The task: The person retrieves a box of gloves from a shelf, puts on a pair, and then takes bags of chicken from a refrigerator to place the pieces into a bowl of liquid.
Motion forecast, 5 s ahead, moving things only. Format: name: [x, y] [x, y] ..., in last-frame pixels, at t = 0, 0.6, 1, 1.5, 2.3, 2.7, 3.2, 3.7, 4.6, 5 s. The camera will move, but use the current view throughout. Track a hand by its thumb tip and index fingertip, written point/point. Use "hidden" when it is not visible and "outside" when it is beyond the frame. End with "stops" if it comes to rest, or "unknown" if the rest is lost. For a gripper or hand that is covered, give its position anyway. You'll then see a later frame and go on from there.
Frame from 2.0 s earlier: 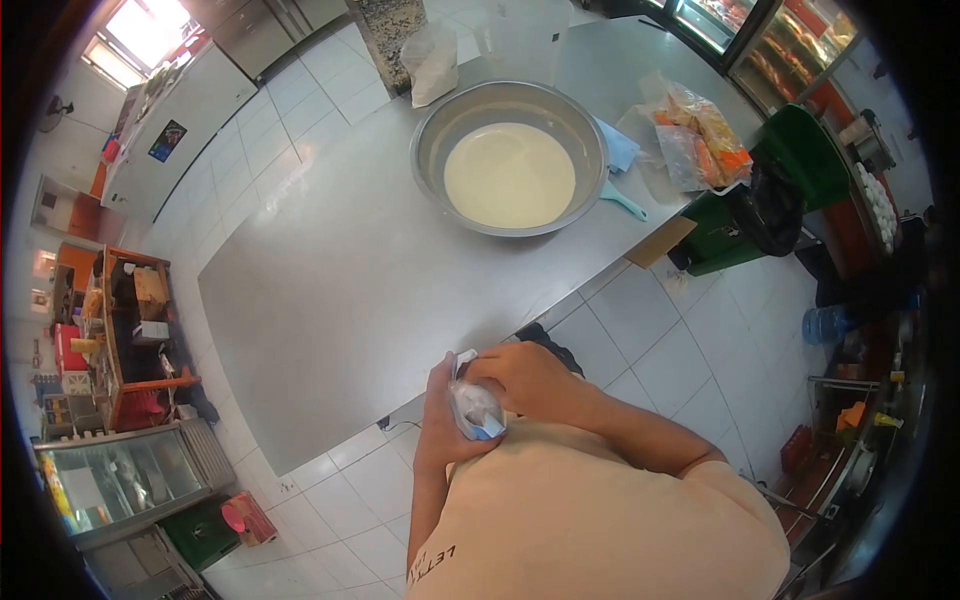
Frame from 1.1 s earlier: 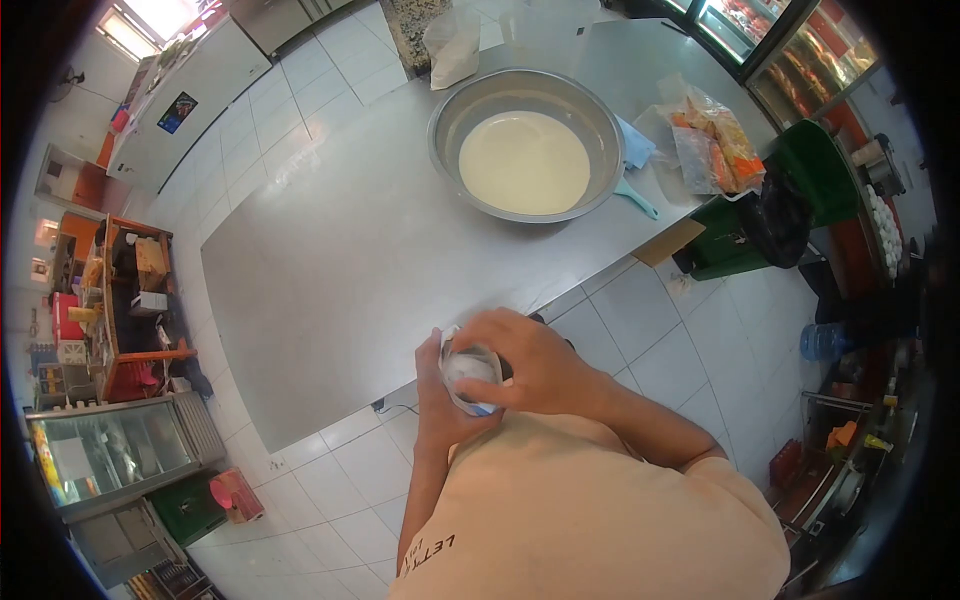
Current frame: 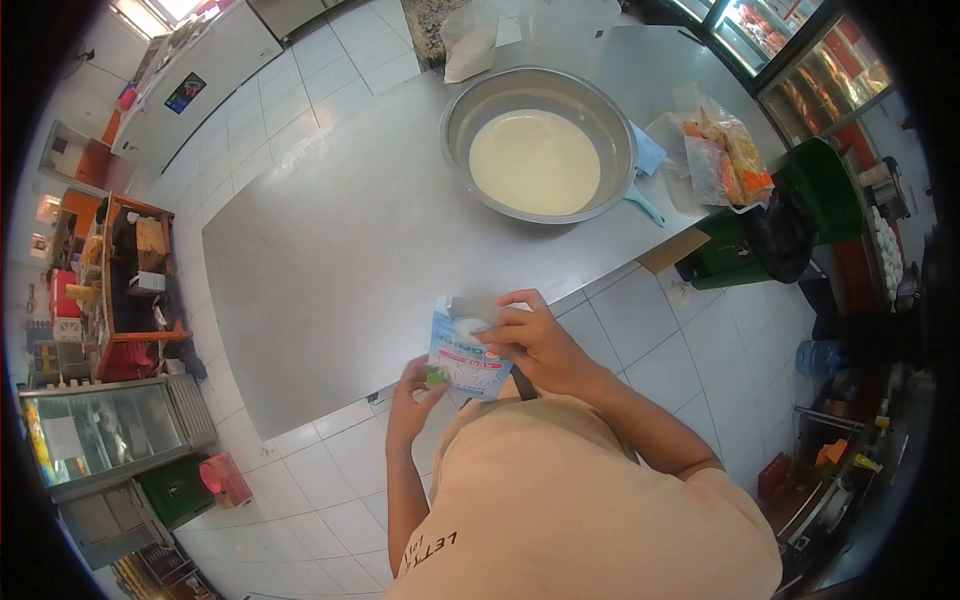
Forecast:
blue printed glove packet: [468, 354] [442, 346] [453, 353] [554, 323] [727, 275] [737, 273] [723, 277] [712, 280] [718, 268] [720, 262]
left hand: [445, 387]/[429, 355] [426, 380]/[412, 361] [435, 385]/[424, 364] [503, 344]/[495, 319] [715, 310]/[712, 242] [723, 308]/[721, 245] [710, 313]/[708, 248] [703, 314]/[702, 251] [705, 301]/[702, 237] [708, 293]/[705, 229]
right hand: [496, 348]/[480, 336] [553, 250]/[547, 217] [680, 206]/[682, 191] [602, 303]/[593, 294] [730, 270]/[724, 259] [738, 265]/[740, 255] [726, 272]/[719, 264] [710, 287]/[713, 274] [748, 254]/[750, 249] [742, 262]/[743, 251]

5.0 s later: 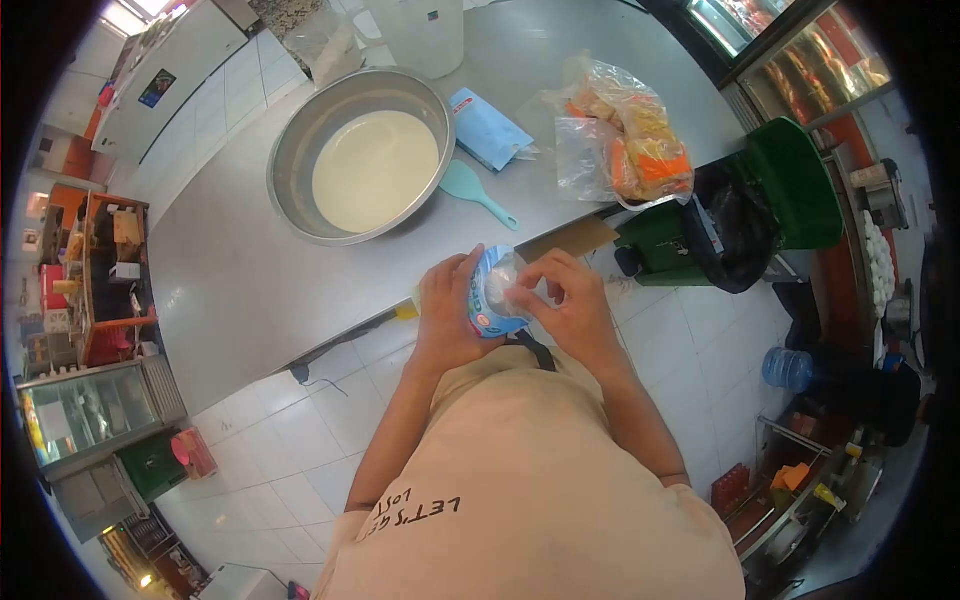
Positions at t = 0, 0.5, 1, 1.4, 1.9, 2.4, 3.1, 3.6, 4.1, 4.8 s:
blue printed glove packet: [492, 294] [496, 290] [495, 284] [466, 295] [429, 300] [483, 275] [633, 45] [629, 69] stops
clear disposable glove: [506, 285] [510, 270] [502, 268] [449, 277] [383, 292] [542, 364] [715, 225] [698, 174] [604, 126] [527, 249]
left hand: [500, 328]/[479, 249] [514, 324]/[490, 244] [518, 315]/[490, 246] [479, 329]/[445, 267] [418, 330]/[393, 292] [474, 295]/[472, 260] [663, 60]/[690, 42] [684, 163]/[676, 158] [576, 107]/[575, 118] [502, 253]/[520, 273]
right hand: [517, 299]/[526, 281] [519, 284]/[519, 274] [501, 290]/[515, 279] [449, 293]/[455, 286] [398, 294]/[402, 295] [704, 370]/[738, 353] [750, 183]/[743, 190] [716, 136]/[718, 133] [634, 101]/[631, 92] [523, 265]/[520, 264]

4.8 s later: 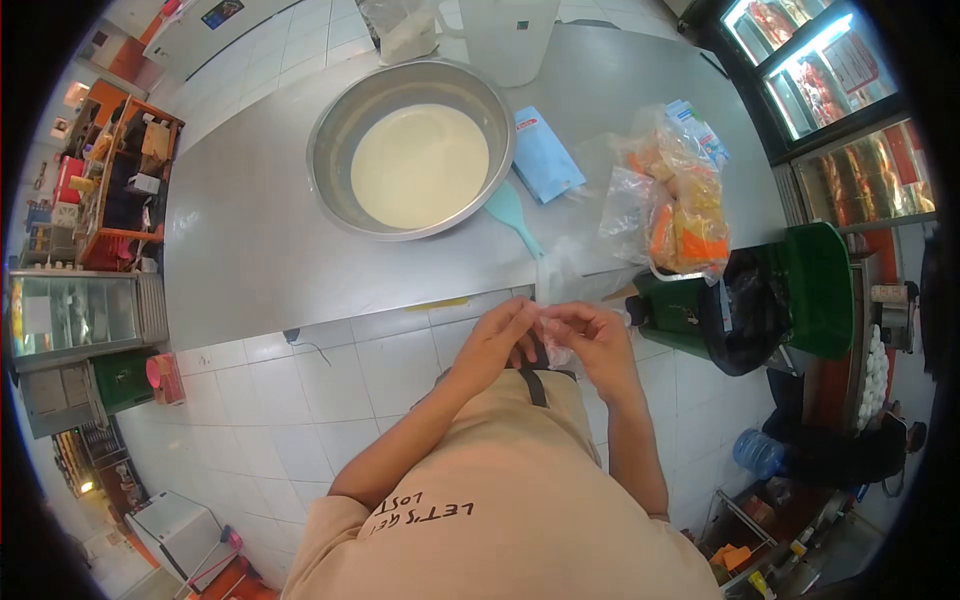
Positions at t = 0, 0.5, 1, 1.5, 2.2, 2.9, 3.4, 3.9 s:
clear disposable glove: [557, 307] [526, 351] [559, 413] [463, 356] [576, 310] [590, 321] [695, 308] hidden
left hand: [532, 305]/[543, 326] [506, 342]/[512, 365] [499, 447]/[455, 456] [584, 401]/[560, 403] [542, 337]/[533, 331] [578, 384]/[563, 384] [642, 368]/[632, 359] unknown
right hand: [549, 323]/[546, 320] [511, 364]/[532, 357] [612, 420]/[656, 436] [527, 417]/[521, 388] [567, 314]/[571, 270] [648, 304]/[580, 257] [746, 298]/[719, 246] [769, 222]/[755, 211]

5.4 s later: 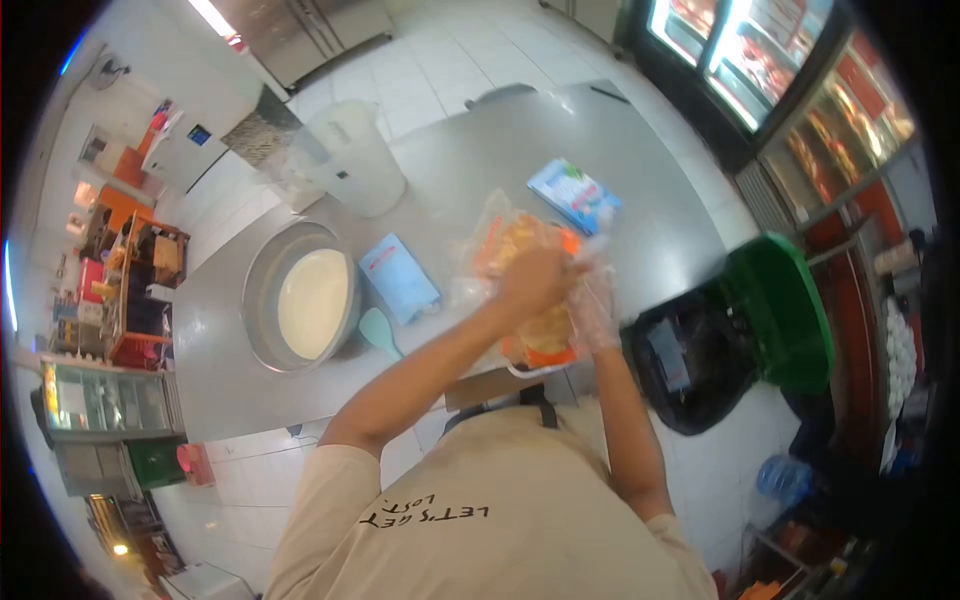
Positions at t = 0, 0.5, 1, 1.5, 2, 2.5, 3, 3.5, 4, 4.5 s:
left hand: [587, 264]/[558, 276] [582, 272]/[564, 282] [553, 266]/[541, 282] [536, 265]/[532, 254] [540, 276]/[527, 295] [537, 272]/[524, 294] [525, 259]/[521, 240] [548, 262]/[529, 261] [564, 258]/[539, 269] [555, 270]/[529, 294]
right hand: [583, 280]/[583, 265] [574, 265]/[579, 258] [554, 253]/[558, 251] [543, 260]/[557, 256] [554, 255]/[562, 253] [549, 243]/[554, 243] [564, 264]/[567, 248] [539, 272]/[550, 259] [561, 254]/[567, 248] [563, 227]/[568, 218]

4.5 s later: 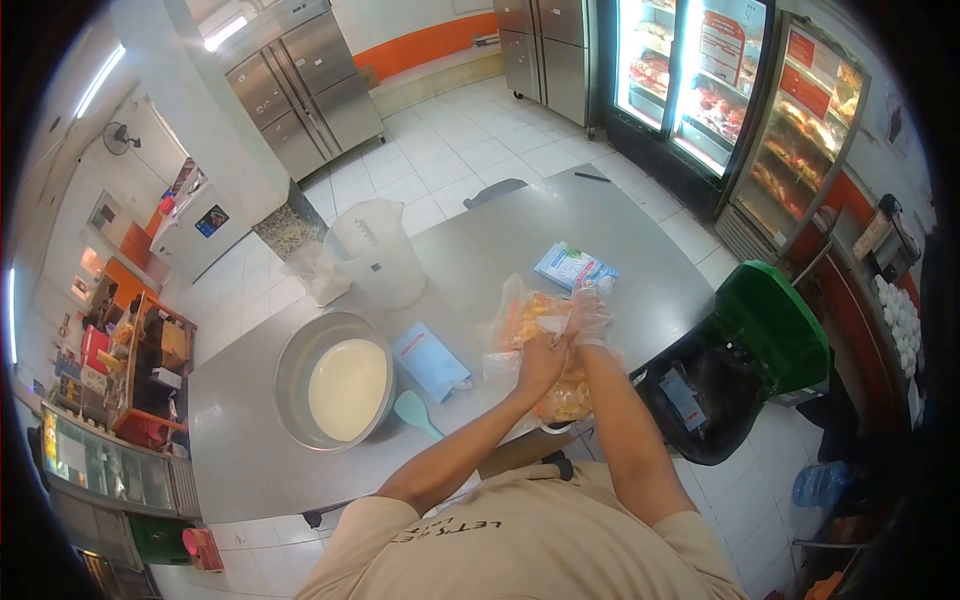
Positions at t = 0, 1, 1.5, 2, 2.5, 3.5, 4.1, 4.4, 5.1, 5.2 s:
clear and orange chicken bag: [567, 376] [568, 379] [574, 379] [568, 373] [578, 368] [583, 369] [564, 375] [578, 372] [550, 354] [546, 354]
left hand: [576, 328]/[555, 354] [555, 336]/[547, 342] [575, 339]/[557, 361] [568, 335]/[535, 345] [577, 341]/[575, 316] [571, 384]/[561, 376] [541, 376]/[529, 371] [570, 396]/[553, 393] [509, 324]/[502, 309] [514, 315]/[504, 295]
right hand: [573, 297]/[576, 289] [561, 338]/[568, 327] [569, 327]/[571, 319] [578, 313]/[576, 303] [585, 310]/[586, 304] [589, 304]/[599, 298] [567, 342]/[569, 333] [577, 340]/[572, 331] [575, 336]/[573, 334] [562, 331]/[562, 328]

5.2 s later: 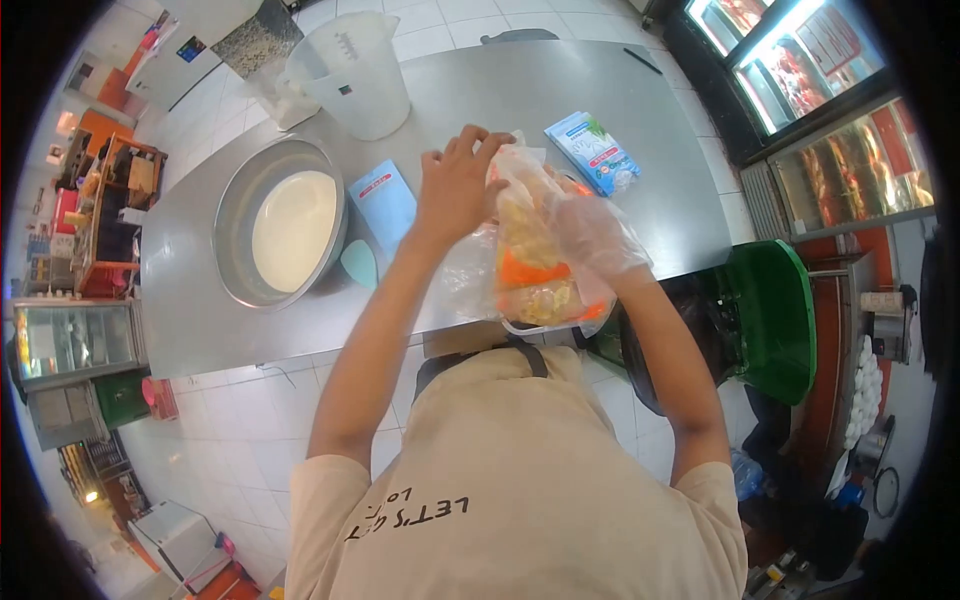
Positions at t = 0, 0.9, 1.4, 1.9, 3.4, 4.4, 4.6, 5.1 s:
clear and orange chicken bag: [535, 255] [542, 245] [536, 249] [554, 245] [503, 284] stops
handful of raw chicken pieces: hidden hidden hidden [555, 238] [320, 186] [254, 225] [267, 235] [274, 243]
left hand: [507, 188]/[502, 158] [519, 287]/[496, 278] [525, 280]/[498, 276] [514, 276]/[504, 284] [329, 398]/[334, 400] [337, 450]/[344, 449] [351, 466]/[359, 466] [360, 469]/[367, 469]
right hand: [563, 225]/[563, 222] [559, 220]/[559, 208] [521, 223]/[515, 196] [557, 224]/[574, 203] [314, 166]/[320, 163] [237, 203]/[245, 208] [252, 213]/[259, 216] [255, 209]/[261, 197]

